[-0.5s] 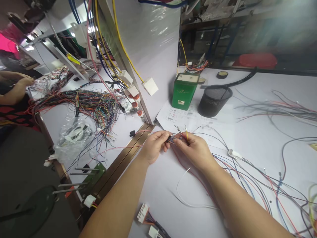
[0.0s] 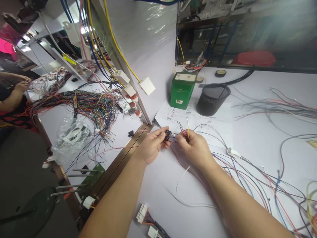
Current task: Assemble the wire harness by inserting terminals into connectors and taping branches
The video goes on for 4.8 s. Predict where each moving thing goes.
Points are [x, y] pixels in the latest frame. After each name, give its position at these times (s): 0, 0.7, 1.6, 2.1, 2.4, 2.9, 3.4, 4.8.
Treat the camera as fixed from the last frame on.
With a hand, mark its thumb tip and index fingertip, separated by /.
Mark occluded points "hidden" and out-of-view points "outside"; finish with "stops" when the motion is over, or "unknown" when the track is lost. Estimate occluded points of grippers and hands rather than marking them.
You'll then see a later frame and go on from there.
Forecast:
left hand: [166, 133]/[169, 128] [167, 134]/[170, 129] [168, 135]/[170, 130] [169, 136]/[171, 132] [169, 134]/[169, 129] [169, 134]/[171, 134] stops
right hand: [178, 135]/[181, 142] [178, 137]/[181, 143] [177, 139]/[177, 141] [176, 139]/[176, 142] [177, 134]/[177, 137] [177, 134]/[175, 138] [181, 131]/[177, 135] [182, 135]/[180, 141]

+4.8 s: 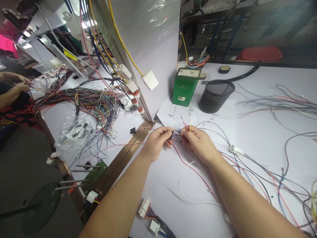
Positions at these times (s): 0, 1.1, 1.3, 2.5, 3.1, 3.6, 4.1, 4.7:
left hand: [171, 132]/[173, 131] [170, 131]/[172, 134] [162, 125]/[172, 134] [172, 134]/[175, 127] [172, 135]/[176, 128] [171, 133]/[174, 127] [171, 133]/[173, 125] [167, 128]/[167, 123]
right hand: [185, 132]/[182, 138] [183, 130]/[179, 132] [183, 135]/[176, 123] [185, 131]/[189, 137] [185, 132]/[188, 139] [182, 134]/[182, 138] [182, 132]/[180, 133] [176, 141]/[173, 140]

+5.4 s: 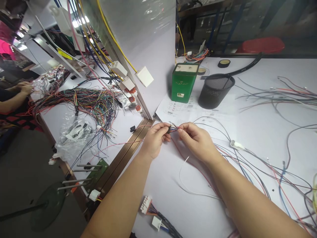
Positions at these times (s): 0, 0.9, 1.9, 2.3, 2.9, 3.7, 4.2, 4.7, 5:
right hand: [180, 131]/[178, 131] [181, 135]/[183, 138] [180, 135]/[182, 138] [179, 136]/[178, 138] [178, 135]/[175, 136] [178, 132]/[175, 133] [177, 133]/[175, 133] [181, 135]/[185, 139] [180, 135]/[184, 139]

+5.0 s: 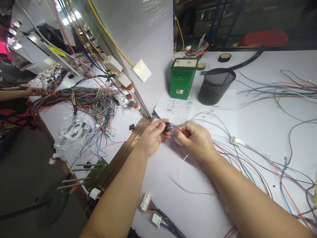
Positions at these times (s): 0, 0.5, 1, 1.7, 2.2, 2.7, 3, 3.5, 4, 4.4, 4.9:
right hand: [179, 133]/[184, 137] [177, 134]/[179, 137] [176, 134]/[175, 131] [178, 132]/[177, 133] [177, 135]/[178, 138] [177, 136]/[176, 139] [176, 136]/[176, 139] [175, 134]/[174, 135] [176, 133]/[175, 137] [175, 133]/[174, 135] [173, 133]/[172, 135]

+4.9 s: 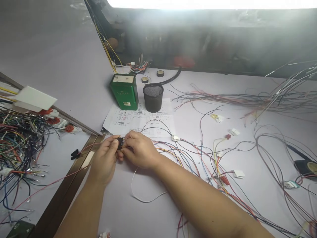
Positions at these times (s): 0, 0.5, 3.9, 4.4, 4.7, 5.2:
multicolored wire harness with black connector: [122, 143] [104, 155] outside outside outside outside
left hand: [119, 140]/[119, 137] [102, 146]/[96, 139] unknown
right hand: [124, 149]/[124, 152] [123, 154]/[115, 150] outside outside outside outside

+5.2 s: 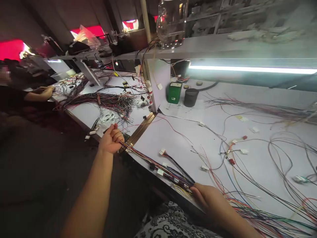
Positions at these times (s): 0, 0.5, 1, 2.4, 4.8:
multicolored wire harness with black connector: [176, 178] [165, 172] [147, 158] [146, 166] [166, 184]
left hand: [113, 125]/[115, 126] [108, 133]/[107, 134] [117, 122]/[122, 118] [121, 128]/[127, 128] [149, 140]/[154, 141]
right hand: [191, 187]/[195, 199] [188, 194]/[180, 179] [169, 103]/[165, 103] [146, 105]/[151, 108] [250, 178]/[243, 174]

